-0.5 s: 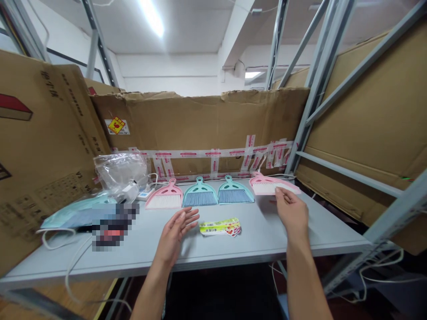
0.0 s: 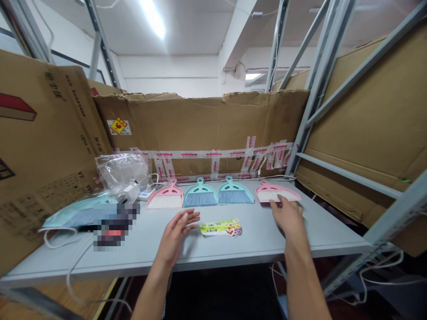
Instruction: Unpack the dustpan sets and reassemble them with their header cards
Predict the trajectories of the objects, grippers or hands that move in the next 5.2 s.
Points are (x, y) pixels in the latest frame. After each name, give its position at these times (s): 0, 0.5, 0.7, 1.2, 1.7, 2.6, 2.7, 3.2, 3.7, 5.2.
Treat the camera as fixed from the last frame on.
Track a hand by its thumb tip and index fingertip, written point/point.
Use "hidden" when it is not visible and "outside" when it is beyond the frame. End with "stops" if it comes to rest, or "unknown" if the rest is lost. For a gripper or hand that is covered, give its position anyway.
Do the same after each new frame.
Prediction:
yellow-green header card: (221, 228) (221, 228) (221, 228) (221, 228) (220, 225) (223, 225) (222, 225) (220, 227) (219, 226) (209, 221)
left hand: (188, 213)/(194, 211) (190, 214)/(196, 213) (190, 214)/(197, 214) (215, 240)/(215, 223) (208, 231)/(212, 225) (212, 236)/(215, 226) (211, 236)/(214, 225) (210, 236)/(213, 220) (210, 235)/(212, 220) (200, 219)/(201, 210)
right hand: (273, 200)/(278, 196) (258, 204)/(254, 207) (259, 206)/(253, 205) (257, 204)/(252, 201) (250, 208)/(244, 204) (235, 241)/(228, 212) (234, 241)/(227, 214) (234, 238)/(226, 214) (233, 214)/(227, 211) (218, 218)/(214, 222)

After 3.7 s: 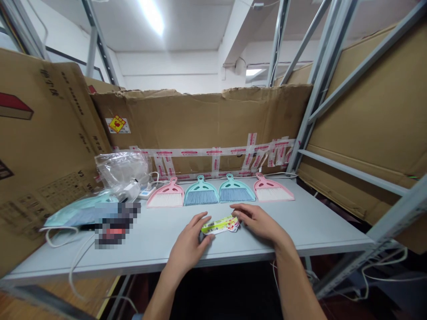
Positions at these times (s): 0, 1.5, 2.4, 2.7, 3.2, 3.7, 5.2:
yellow-green header card: (220, 224) (210, 220) (203, 215) (202, 213) (200, 209) (201, 208) (199, 198)
left hand: (211, 233)/(213, 218) (200, 218)/(202, 208) (188, 219)/(191, 218) (188, 216)/(190, 218) (192, 203)/(194, 193) (186, 207)/(191, 192) (187, 197)/(190, 191)
right hand: (234, 212)/(228, 209) (219, 217)/(215, 221) (218, 221)/(212, 217) (218, 219)/(210, 215) (214, 209)/(210, 210) (215, 210)/(210, 213) (214, 197)/(210, 198)

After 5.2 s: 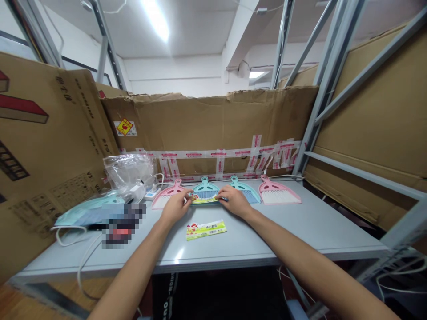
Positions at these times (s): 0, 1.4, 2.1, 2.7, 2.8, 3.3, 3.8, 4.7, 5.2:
yellow-green header card: (206, 229) (206, 229) (209, 211) (242, 199) (244, 197) (243, 198) (239, 198) (244, 206) (242, 206)
left hand: (191, 198)/(194, 193) (191, 196)/(195, 190) (197, 200)/(204, 201) (232, 196)/(232, 189) (233, 195)/(235, 191) (231, 198)/(233, 197) (228, 197)/(228, 198) (232, 206)/(232, 206) (231, 205)/(232, 206)
right hand: (219, 199)/(214, 200) (210, 225)/(209, 214) (211, 217)/(213, 211) (248, 199)/(242, 189) (251, 196)/(246, 190) (253, 195)/(249, 194) (257, 204)/(252, 201) (257, 206)/(253, 204) (257, 206)/(254, 206)

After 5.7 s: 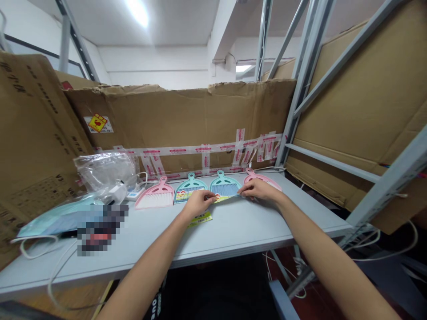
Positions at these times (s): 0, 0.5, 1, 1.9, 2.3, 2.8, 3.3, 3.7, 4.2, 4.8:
left hand: (217, 198)/(217, 199) (217, 198)/(218, 198) (215, 197)/(218, 198) (215, 196)/(218, 196) (225, 206)/(221, 192) (221, 201)/(221, 192) (214, 195)/(218, 189) (214, 195)/(219, 196) (218, 198)/(221, 196) (207, 245)/(207, 222)
right hand: (242, 195)/(238, 195) (243, 193)/(238, 193) (243, 194)/(239, 192) (242, 195)/(238, 192) (241, 193)/(237, 188) (242, 193)/(237, 188) (241, 193)/(236, 188) (239, 191)/(235, 187) (240, 191)/(234, 182) (240, 182)/(236, 179)

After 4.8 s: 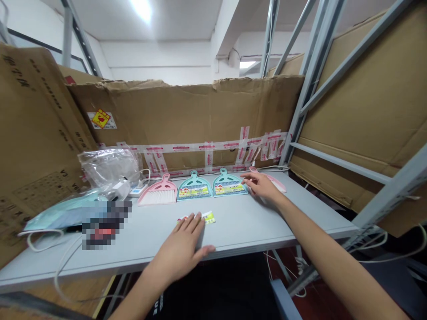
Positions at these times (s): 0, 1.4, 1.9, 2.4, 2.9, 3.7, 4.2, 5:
yellow-green header card: (199, 219) (191, 189) (193, 189) (192, 189) (163, 190) (164, 192) (162, 194) (146, 199)
left hand: (210, 243)/(209, 220) (179, 188)/(183, 188) (181, 187)/(183, 186) (183, 188)/(181, 186) (150, 185)/(152, 185) (170, 196)/(171, 198) (168, 190)/(170, 186) (178, 193)/(182, 192)
right hand: (243, 181)/(239, 178) (203, 193)/(201, 193) (207, 190)/(205, 192) (207, 192)/(204, 192) (210, 189)/(209, 189) (210, 192)/(208, 193) (209, 193)/(208, 195) (193, 269)/(175, 247)

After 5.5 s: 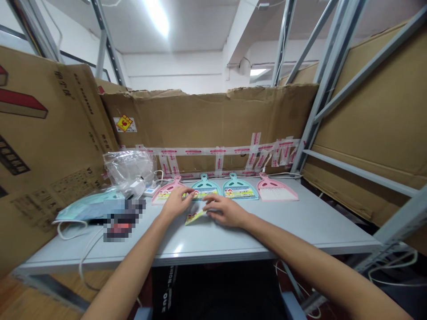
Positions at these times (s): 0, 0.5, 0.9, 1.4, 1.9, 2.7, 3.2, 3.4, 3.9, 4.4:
yellow-green header card: (196, 215) (209, 200) (209, 199) (210, 194) (206, 194) (207, 192) (211, 194) (236, 189) (274, 192) (275, 192)
left hand: (194, 194)/(197, 194) (207, 206)/(209, 196) (203, 206)/(208, 194) (201, 198)/(206, 194) (202, 199)/(203, 195) (201, 195)/(200, 189) (204, 197)/(202, 191) (204, 198)/(204, 194) (203, 197)/(203, 201) (204, 198)/(203, 204)
right hand: (209, 214)/(202, 213) (218, 199)/(207, 195) (220, 195)/(213, 187) (219, 196)/(213, 192) (216, 196)/(213, 193) (218, 193)/(216, 189) (220, 192)/(218, 189) (241, 183)/(241, 182) (278, 188)/(279, 186) (279, 182)/(282, 183)

